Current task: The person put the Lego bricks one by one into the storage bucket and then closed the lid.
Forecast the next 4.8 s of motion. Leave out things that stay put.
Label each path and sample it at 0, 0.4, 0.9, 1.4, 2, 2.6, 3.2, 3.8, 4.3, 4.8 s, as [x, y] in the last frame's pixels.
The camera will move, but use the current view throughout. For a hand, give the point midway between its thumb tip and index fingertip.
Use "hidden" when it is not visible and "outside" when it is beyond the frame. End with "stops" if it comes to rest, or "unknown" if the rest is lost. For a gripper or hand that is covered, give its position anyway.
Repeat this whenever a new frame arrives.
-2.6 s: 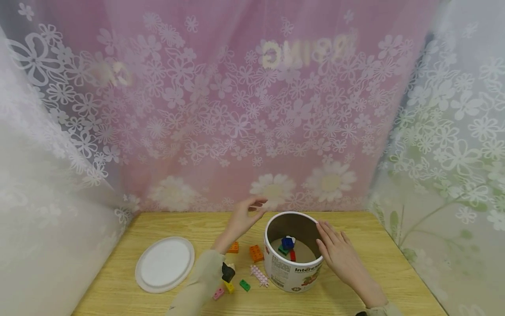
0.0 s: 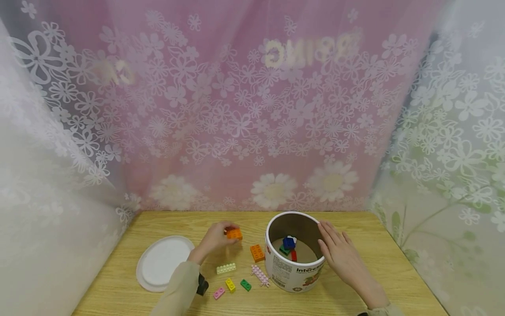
orange Lego brick: [234, 233] [235, 231] [240, 225] [253, 218] [277, 218] [296, 224] [303, 231] [305, 256] stops
left hand: [244, 234] [246, 231] [251, 225] [263, 218] [288, 218] [306, 225] [313, 232] [314, 232] [300, 218] [272, 214]

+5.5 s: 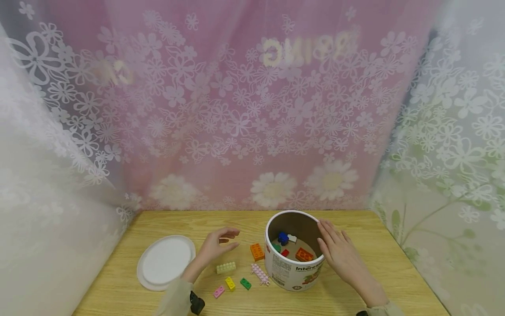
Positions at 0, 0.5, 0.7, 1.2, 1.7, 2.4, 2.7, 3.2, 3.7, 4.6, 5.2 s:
long cream Lego brick: [226, 267] [226, 267] [227, 265] [226, 257] [226, 241] [238, 227] [248, 224] [265, 223] [278, 225] [294, 228] [296, 234]
left hand: [245, 237] [236, 259] [236, 263] [235, 257] [236, 241] [247, 227] [257, 224] [273, 224] [287, 225] [304, 228] [303, 224]

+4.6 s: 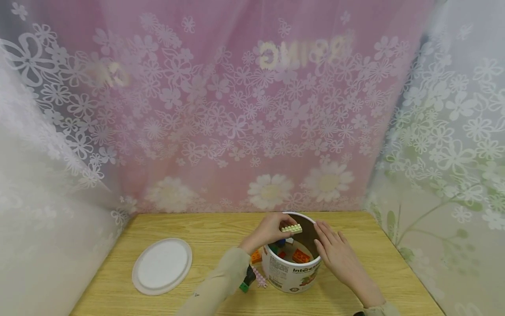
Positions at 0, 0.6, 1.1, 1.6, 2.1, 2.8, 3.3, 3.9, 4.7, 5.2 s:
long cream Lego brick: [291, 229] [293, 236] [293, 250] stops
small pink Lego brick: [217, 295] [217, 295] [217, 295] [217, 295] [217, 295] [217, 295] [217, 295] [217, 294] [213, 266] [221, 245]
left hand: [300, 229] [300, 225] [293, 216] [273, 211] [256, 222] [233, 251] [226, 276] [225, 291] [223, 266] [230, 245]

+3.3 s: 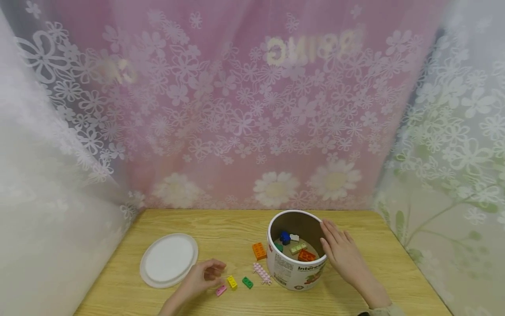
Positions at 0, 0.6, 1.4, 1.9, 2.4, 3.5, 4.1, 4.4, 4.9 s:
small pink Lego brick: [221, 290] [222, 289] [218, 262] [226, 242] [243, 231] [292, 227] [294, 231] [294, 231] hidden
left hand: [231, 272] [230, 287] [228, 262] [235, 241] [252, 231] [300, 227] [302, 232] [301, 230] [298, 222]

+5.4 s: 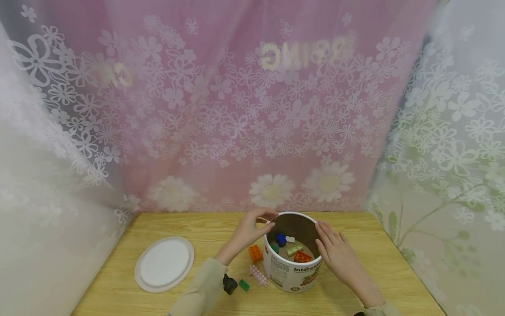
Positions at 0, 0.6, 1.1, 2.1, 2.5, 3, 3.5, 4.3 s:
small yellow Lego brick: [228, 285] [228, 285] [228, 285] [228, 285] [228, 284] [228, 285] [226, 263] [230, 243]
left hand: [281, 219] [262, 226] [250, 240] [242, 274] [239, 283] [237, 284] [235, 264] [239, 243]

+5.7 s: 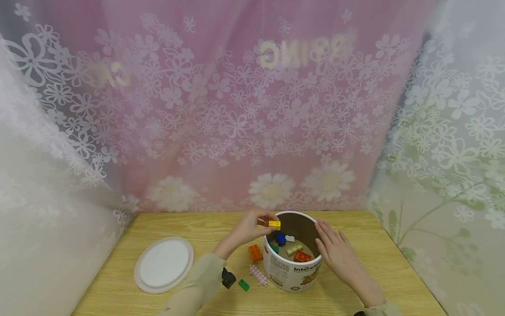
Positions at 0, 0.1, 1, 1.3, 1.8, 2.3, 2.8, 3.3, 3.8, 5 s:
small yellow Lego brick: [275, 224] [278, 224] [289, 231] [289, 231] hidden hidden hidden hidden hidden hidden
small green Lego brick: [244, 285] [244, 285] [244, 285] [244, 285] [244, 285] [244, 285] [244, 285] [244, 285] [244, 285] [243, 262]
left hand: [282, 225] [286, 226] [296, 233] [295, 232] [296, 226] [282, 222] [268, 227] [263, 248] [257, 273] [252, 262]

